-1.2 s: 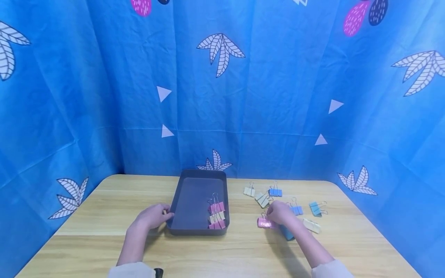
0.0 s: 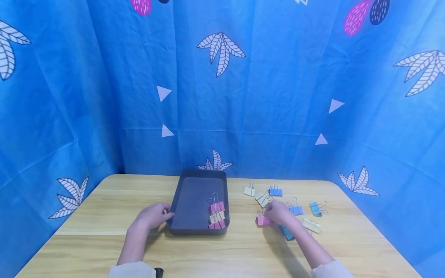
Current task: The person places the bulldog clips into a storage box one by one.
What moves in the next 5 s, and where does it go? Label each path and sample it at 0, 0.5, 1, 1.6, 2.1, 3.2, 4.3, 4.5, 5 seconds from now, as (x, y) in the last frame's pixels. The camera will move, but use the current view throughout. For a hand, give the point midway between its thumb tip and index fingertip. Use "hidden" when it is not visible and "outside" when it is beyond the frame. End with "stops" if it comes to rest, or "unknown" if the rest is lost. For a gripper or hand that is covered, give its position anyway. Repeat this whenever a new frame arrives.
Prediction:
pink bulldog clip: (264, 220) (262, 217) (258, 215) (254, 211) (250, 206) (241, 199) (232, 192) (230, 190) (224, 187)
right hand: (265, 217) (261, 214) (258, 213) (252, 208) (249, 203) (241, 196) (233, 190) (231, 188) (224, 182)

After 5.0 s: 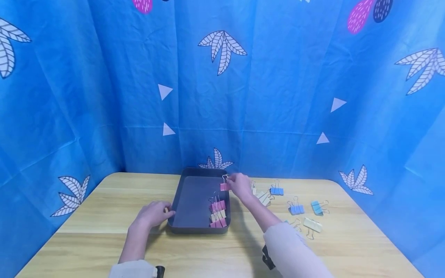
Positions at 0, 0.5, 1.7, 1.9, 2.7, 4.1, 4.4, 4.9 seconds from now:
pink bulldog clip: (225, 186) (219, 189) (217, 198) stops
right hand: (225, 181) (218, 185) (218, 194) (218, 194) (221, 189) (252, 180) (252, 185) (250, 191)

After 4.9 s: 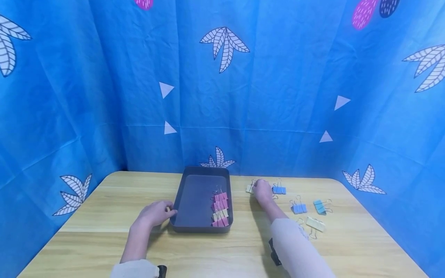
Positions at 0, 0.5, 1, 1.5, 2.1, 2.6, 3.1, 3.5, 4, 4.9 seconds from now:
pale yellow bulldog clip: (251, 188) (250, 189) (250, 188) (250, 189) (250, 188) (249, 188) (248, 186) (247, 185) (244, 183) (235, 180)
right hand: (252, 190) (252, 189) (252, 187) (253, 187) (252, 186) (251, 187) (250, 185) (248, 183) (245, 181) (236, 179)

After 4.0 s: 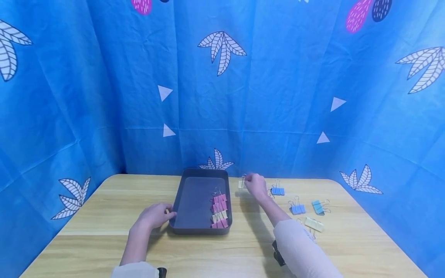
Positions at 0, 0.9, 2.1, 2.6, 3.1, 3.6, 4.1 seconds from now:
pale yellow bulldog clip: (243, 185) (234, 181) (222, 185) (219, 189) (218, 192) stops
right hand: (244, 182) (234, 180) (221, 181) (218, 185) (218, 189) (222, 190) (225, 185)

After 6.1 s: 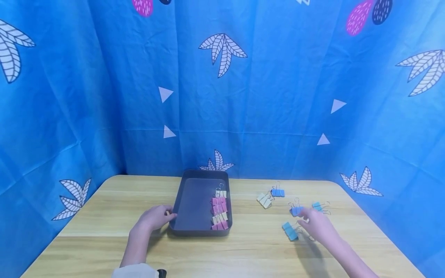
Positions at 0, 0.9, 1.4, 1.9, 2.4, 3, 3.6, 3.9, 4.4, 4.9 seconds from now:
large teal bulldog clip: (290, 231) (292, 231) (288, 232) (287, 231) (284, 227) (279, 221) (277, 216) (273, 214) (262, 211) (251, 210)
right hand: (296, 220) (296, 222) (289, 232) (288, 231) (284, 226) (279, 221) (276, 214) (273, 213) (262, 210) (251, 208)

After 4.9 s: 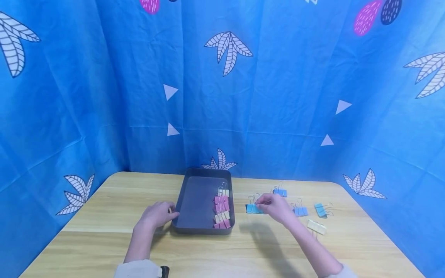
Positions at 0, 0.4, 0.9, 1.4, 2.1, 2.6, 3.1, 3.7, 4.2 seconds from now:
large teal bulldog clip: (254, 208) (247, 208) (241, 207) (233, 207) (219, 209) (209, 212) (203, 217) (199, 224) (200, 224)
right hand: (254, 207) (248, 206) (241, 206) (232, 205) (218, 207) (209, 210) (203, 214) (203, 222) (201, 219)

